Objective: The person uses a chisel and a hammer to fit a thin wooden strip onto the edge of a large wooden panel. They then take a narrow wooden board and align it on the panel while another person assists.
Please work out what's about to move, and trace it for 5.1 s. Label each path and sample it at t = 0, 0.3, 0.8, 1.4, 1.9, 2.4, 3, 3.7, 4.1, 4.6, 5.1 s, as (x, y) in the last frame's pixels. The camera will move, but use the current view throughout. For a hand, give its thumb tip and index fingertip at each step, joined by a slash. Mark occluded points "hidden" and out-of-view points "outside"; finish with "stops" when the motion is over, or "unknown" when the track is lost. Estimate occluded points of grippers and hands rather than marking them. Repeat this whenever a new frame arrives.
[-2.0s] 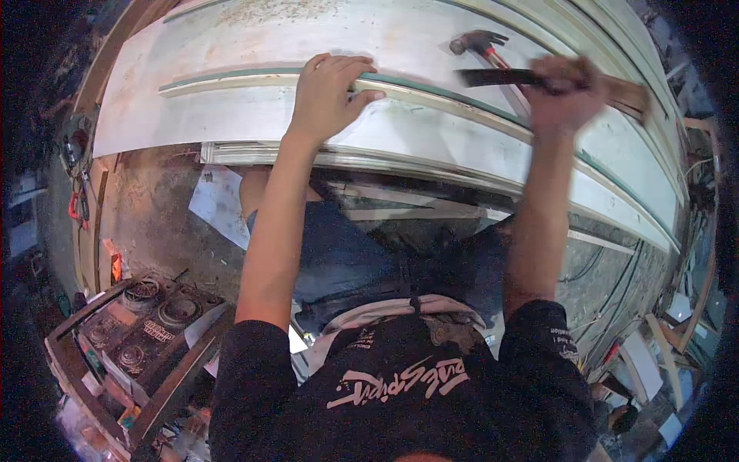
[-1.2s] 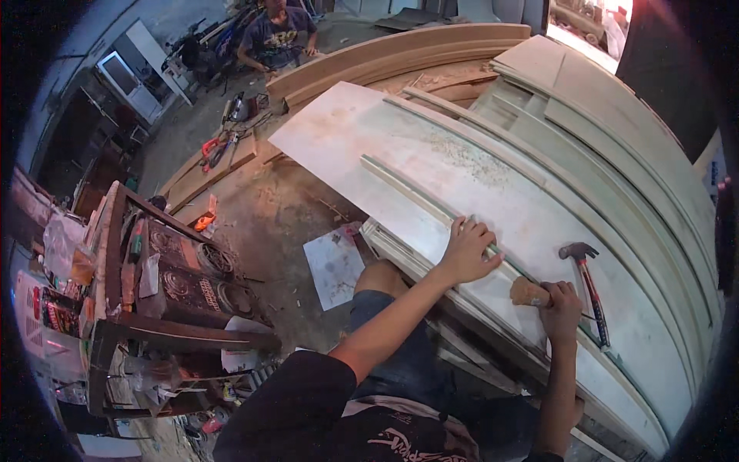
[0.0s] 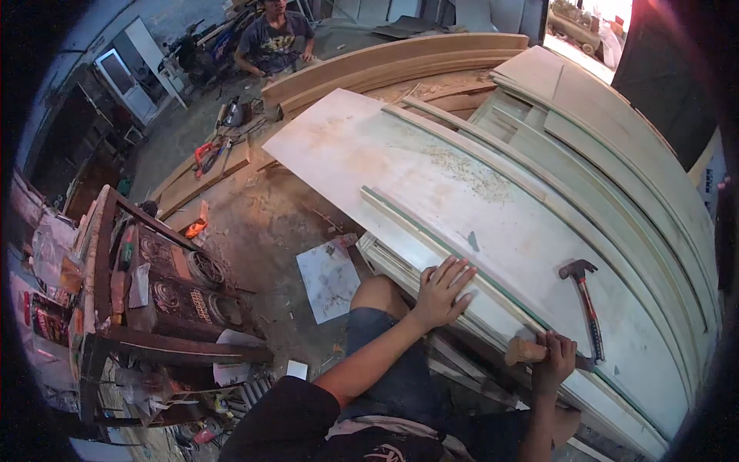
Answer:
chisel with wooden handle: (551, 355) (548, 352) (581, 360) (539, 277) (545, 280) (546, 277) (553, 283) (511, 273) (503, 249) (517, 257) (532, 247)
long wooden strip with green edge: (520, 310) (519, 309) (519, 311) (506, 299) (500, 296) (498, 295) (494, 294) (493, 295) (473, 281) (512, 306) (512, 306)
left hand: (471, 290)/(473, 265) (474, 287)/(474, 263) (458, 279)/(453, 251) (457, 276)/(450, 247) (457, 276)/(446, 246) (455, 274)/(446, 248) (455, 274)/(448, 251) (455, 274)/(448, 253) (400, 208)/(395, 190) (494, 273)/(499, 262) (494, 268)/(489, 261)
right hand: (543, 335)/(551, 329) (546, 334)/(553, 331) (562, 322)/(571, 339) (598, 330)/(549, 270) (607, 321)/(555, 272) (614, 308)/(559, 270) (611, 302)/(563, 276) (534, 246)/(528, 277) (509, 215)/(510, 246) (498, 220)/(503, 243) (559, 214)/(543, 171)

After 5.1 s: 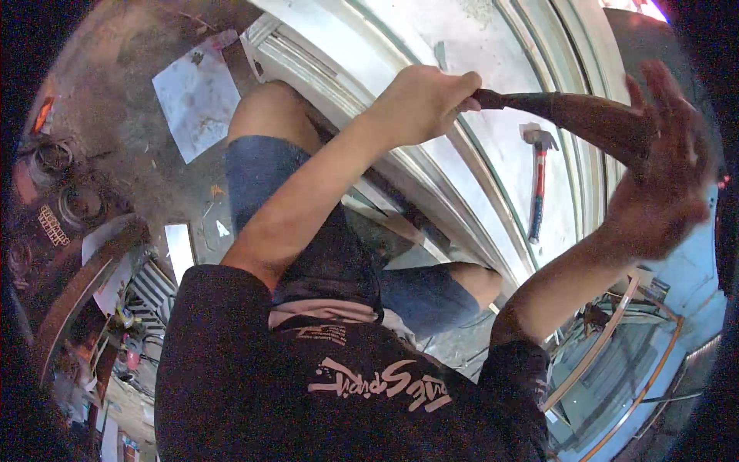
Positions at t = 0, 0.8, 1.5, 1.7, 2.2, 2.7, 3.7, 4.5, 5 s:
chisel with wooden handle: (537, 104) (543, 125) (529, 133) (524, 161) (526, 167) (523, 68) (572, 161) (553, 161) (544, 161)
long wooden strip with green edge: (476, 159) (448, 115) (465, 135) (470, 147) (475, 155) (467, 148) (466, 158) (463, 159) (465, 153)
left hand: (469, 102)/(465, 91) (373, 3)/(359, 10) (375, 6)/(353, 10) (375, 5)/(349, 15) (381, 10)/(367, 4) (377, 6)/outside (378, 21)/(363, 21) stops
right hand: (710, 205)/(672, 92) (697, 174)/(675, 145) (647, 219)/(625, 197) (571, 188)/(582, 217) (570, 179)/(575, 197) (575, 23)/(591, 18) (610, 182)/(621, 160) unknown

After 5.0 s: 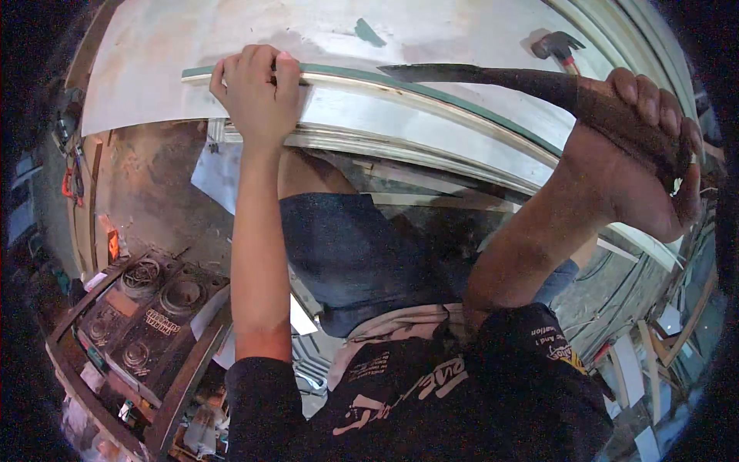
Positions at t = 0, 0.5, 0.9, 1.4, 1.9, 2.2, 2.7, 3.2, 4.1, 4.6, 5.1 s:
chisel with wooden handle: (543, 85) (540, 95) (528, 116) (539, 142) (546, 145) (556, 166) (401, 64) (212, 62) (493, 119) (494, 108) (237, 14)
long wooden strip with green edge: (473, 113) (465, 116) (457, 114) (435, 105) (417, 98) (406, 92) (387, 98) (441, 93) (504, 128) (509, 124) (497, 132)
left hand: (289, 53)/(282, 63) (288, 56)/(287, 66) (287, 54)/(288, 67) (281, 60)/(282, 72) (283, 55)/(283, 71) (282, 49)/(287, 71) (287, 67)/(280, 72) (293, 44)/(288, 48) (298, 55)/(293, 57) (298, 51)/(291, 51) (295, 52)/(290, 50)
right hand: (696, 190)/(692, 141) (682, 170)/(671, 140) (685, 210)/(671, 187) (693, 242)/(685, 212) unknown

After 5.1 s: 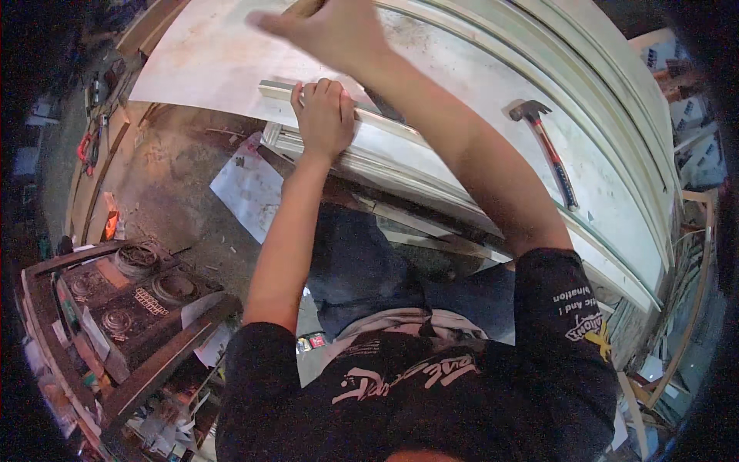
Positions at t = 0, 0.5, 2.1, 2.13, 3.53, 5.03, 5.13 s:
chisel with wooden handle: (341, 52) (302, 47) (444, 92) (442, 92) (423, 108) (368, 62) (372, 59)
claw hammer with red and black handle: (548, 150) (548, 150) hidden hidden hidden (593, 61) hidden
long wooden strip with green edge: (479, 171) (487, 163) (400, 125) (397, 123) (454, 167) stops
left hand: (348, 91)/(341, 89) (344, 92)/(339, 77) (327, 102)/(323, 93) (327, 102)/(322, 92) (434, 99)/(428, 94) (368, 59)/(367, 52) (366, 61)/(366, 48)
right hand: (257, 24)/(309, 5) (285, 55)/(295, 38) (522, 62)/(503, 71) (514, 62)/(502, 72) (463, 57)/(467, 91) (586, 43)/(582, 39) unknown

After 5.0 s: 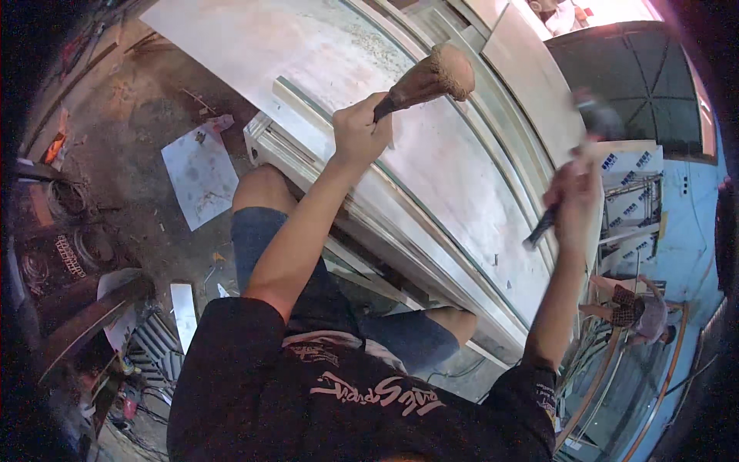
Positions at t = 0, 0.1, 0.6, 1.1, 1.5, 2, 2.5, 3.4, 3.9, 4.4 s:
claw hammer with red and black handle: (572, 179) (636, 180) (541, 140) (613, 168) (555, 122) (529, 142) (522, 130) (490, 218) (479, 261) (493, 209)
long wooden strip with green edge: (430, 225) (430, 225) (430, 225) (430, 225) (430, 225) (430, 225) (430, 225) (411, 211) (430, 206) (428, 212)
left hand: (392, 101)/(394, 95) (387, 101)/(394, 91) (388, 100)/(392, 98) (388, 106)/(387, 104) (380, 108)/(382, 107) (383, 109)/(382, 109) (379, 111)/(377, 109) (410, 113)/(402, 133) (406, 92)/(401, 112) (396, 112)/(380, 110)
right hand: (572, 164)/(569, 158) (637, 147)/(627, 141) (539, 128)/(554, 132) (606, 126)/(602, 122) (550, 126)/(548, 136) (533, 128)/(531, 149) (562, 136)/(559, 140) (502, 197)/(487, 212) (483, 247)/(471, 256) (483, 202)/(486, 209)

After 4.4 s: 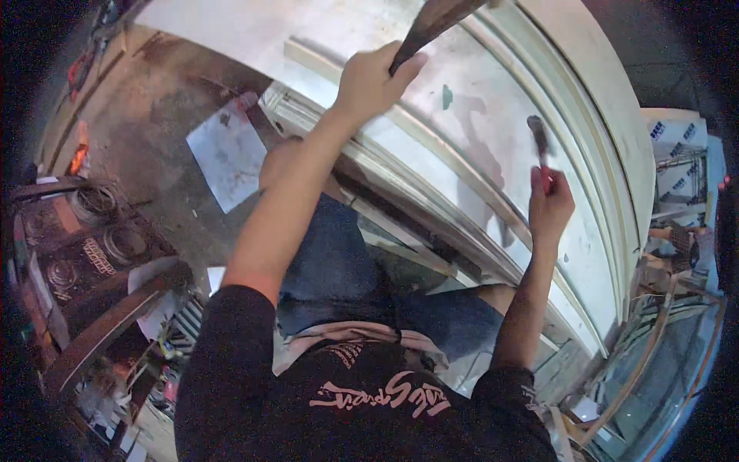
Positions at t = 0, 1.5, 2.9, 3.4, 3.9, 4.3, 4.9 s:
chisel with wooden handle: (410, 46) (359, 16) (453, 143) (413, 127) (443, 139) (449, 146) (373, 36)
claw hammer with red and black handle: (546, 176) (518, 162) stops
long wooden strip with green edge: (473, 179) (496, 198) (491, 208) (493, 198) (520, 205) (496, 167) (446, 141)
left hand: (426, 64)/(407, 64) (416, 112)/(392, 46) (382, 125)/(364, 31) (391, 101)/(384, 46) (372, 109)/(377, 68) (347, 82)/(339, 63) (348, 85)/(341, 63)
right hand: (535, 167)/(539, 175) (337, 21)/(350, 17) (448, 140)/(445, 138) (416, 126)/(435, 121) (458, 130)/(468, 141) (482, 140)/(475, 134) (352, 24)/(364, 27)

